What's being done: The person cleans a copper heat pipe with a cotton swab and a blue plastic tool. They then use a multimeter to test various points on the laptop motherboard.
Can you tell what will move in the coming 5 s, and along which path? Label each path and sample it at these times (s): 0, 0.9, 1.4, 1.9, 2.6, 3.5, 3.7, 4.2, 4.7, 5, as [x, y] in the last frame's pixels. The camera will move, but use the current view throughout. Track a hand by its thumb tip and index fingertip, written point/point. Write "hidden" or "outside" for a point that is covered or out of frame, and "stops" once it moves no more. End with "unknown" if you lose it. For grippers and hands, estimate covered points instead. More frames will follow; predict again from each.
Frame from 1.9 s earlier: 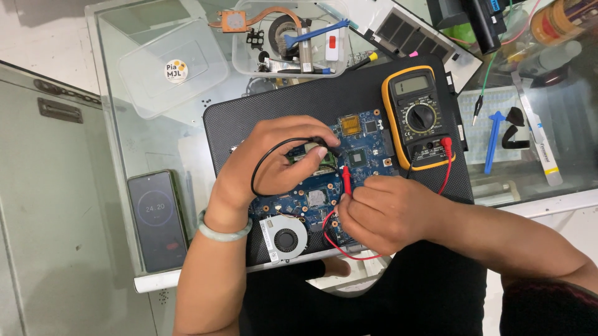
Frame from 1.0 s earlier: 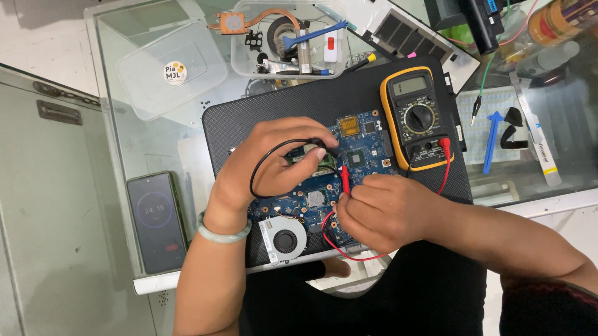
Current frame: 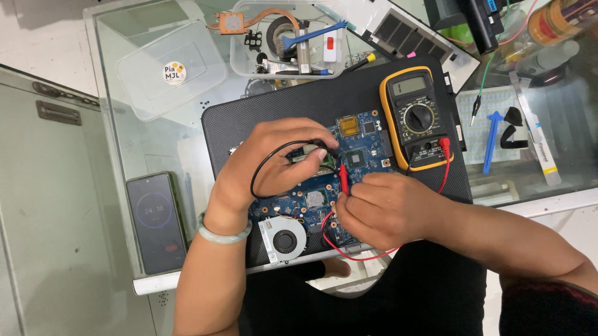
red multimeter probe: [344, 180] [410, 102] [405, 137] [397, 135] [396, 136] [391, 149] [390, 150] stops
black multimeter probe: [329, 149] [332, 134] [341, 146] [344, 147] [347, 152] [351, 157] [352, 157] [352, 158] [350, 166] [353, 169]
left hand: [322, 149]/[336, 146] [326, 144]/[338, 130] [330, 151]/[340, 144] [335, 157]/[346, 143] [335, 159]/[348, 147] [338, 161]/[353, 152] [337, 162]/[353, 152] [337, 166]/[355, 154] [344, 173]/[363, 162] [346, 173]/[368, 163]
right hand: [342, 204]/[338, 208] [431, 85]/[421, 89] [416, 113]/[411, 118] [404, 117]/[404, 121] [399, 120]/[404, 125] [394, 152]/[395, 151] [394, 152]/[391, 150] [391, 149]/[393, 149] [393, 162]/[390, 154] [393, 158]/[390, 151]

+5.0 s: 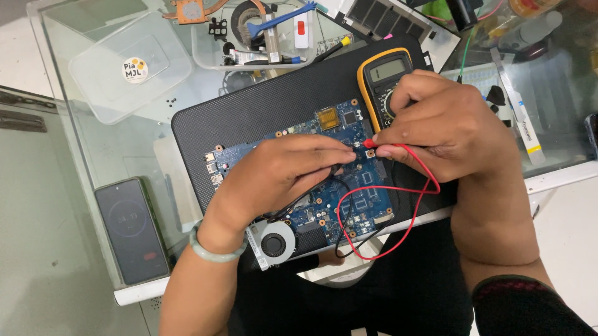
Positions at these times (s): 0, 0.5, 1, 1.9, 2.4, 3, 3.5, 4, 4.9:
red multimeter probe: [371, 144] [371, 144] [371, 147] [369, 197] [333, 212] [342, 214] [340, 232] [281, 251] [275, 228]
black multimeter probe: [338, 166] [336, 163] [335, 164] [270, 180] [244, 267] [237, 266] [229, 271] [203, 268] [210, 244]
left hand: [331, 170]/[353, 159] [330, 167]/[351, 157] [332, 168]/[352, 158] [264, 187]/[287, 174] [214, 278]/[233, 259] [215, 294]/[229, 269] [203, 291]/[215, 268] [191, 276]/[204, 260] [190, 257]/[201, 239]
right hand: [379, 152]/[375, 145] [378, 151]/[377, 146] [376, 153]/[376, 150] [385, 212]/[371, 199] [351, 230]/[341, 215] [367, 240]/[353, 224] [359, 248]/[347, 236] [293, 262]/[280, 251] [288, 231]/[281, 222]

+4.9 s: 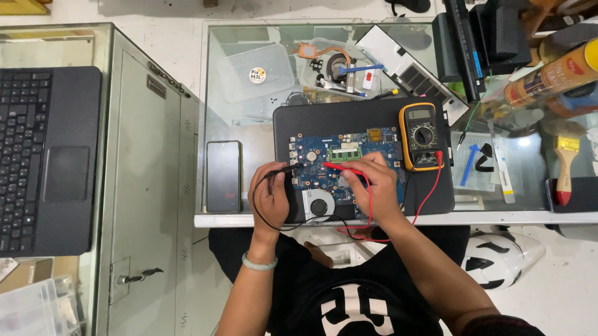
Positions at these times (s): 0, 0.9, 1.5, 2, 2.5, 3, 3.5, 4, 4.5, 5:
red multimeter probe: [335, 167] [324, 173] stops
black multimeter probe: [290, 168] [293, 169] [293, 169] [293, 172] [299, 172] [299, 172] [299, 175] [303, 161] [307, 159] [309, 170]
left hand: [277, 170]/[283, 165] [281, 172]/[286, 167] [283, 174]/[289, 169] [288, 174]/[293, 168] [291, 174]/[297, 168] [290, 172]/[297, 167] [293, 176]/[299, 170] [296, 166]/[301, 160] [301, 156]/[309, 152] [308, 164]/[321, 157]
right hand: [344, 170]/[340, 164] [332, 182]/[327, 175] [328, 183]/[324, 176] stops

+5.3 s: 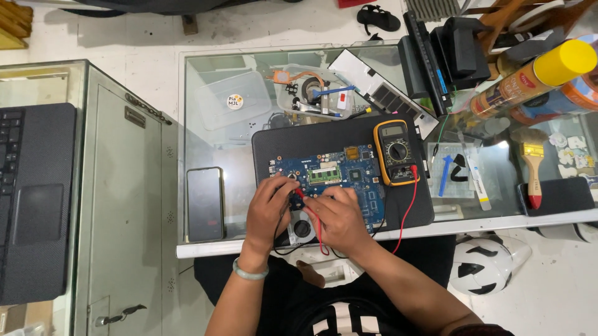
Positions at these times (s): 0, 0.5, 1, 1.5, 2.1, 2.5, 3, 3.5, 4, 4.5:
red multimeter probe: [300, 193] [300, 194] [300, 195] [300, 195] [300, 195] [325, 184] [344, 165] [342, 164] [341, 187] [337, 181]
black multimeter probe: [290, 195] [290, 195] [287, 193] [285, 190] [285, 187] [271, 175] [293, 165] [292, 167] [276, 208] [296, 182]
left hand: [287, 189]/[299, 181] [286, 189]/[300, 182] [283, 189]/[295, 184] [281, 187]/[293, 181] [277, 186]/[291, 182] [259, 180]/[267, 172] [291, 168]/[295, 159] [286, 173]/[288, 164] [267, 213]/[270, 207] [289, 180]/[297, 176]
right hand: [305, 206]/[302, 201] [306, 207]/[301, 201] [305, 210]/[301, 202] [304, 209]/[301, 202] [305, 211]/[302, 204] [331, 195]/[327, 186] [348, 175]/[346, 168] [345, 175]/[343, 168] [348, 193]/[347, 186] [341, 179]/[337, 176]

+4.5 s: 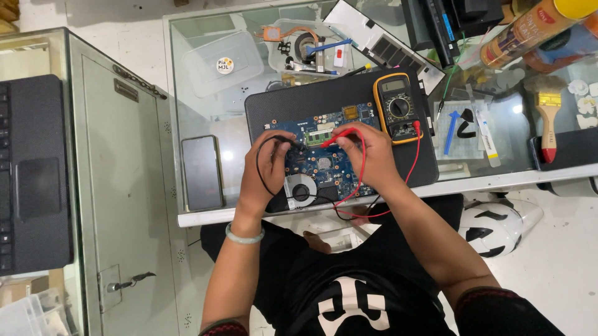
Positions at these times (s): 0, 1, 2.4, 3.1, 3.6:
red multimeter probe: [335, 139] [358, 127] stops
black multimeter probe: [291, 142] [292, 137] [285, 133] [285, 130] [284, 136]
left hand: [283, 140]/[292, 136] [291, 134]/[293, 130] [288, 134]/[283, 125] [288, 133]/[284, 124] [284, 138]/[272, 118]
right hand: [339, 137]/[334, 134] [358, 125]/[356, 125] [362, 118]/[360, 116] [356, 118]/[357, 117] [360, 122]/[358, 120]

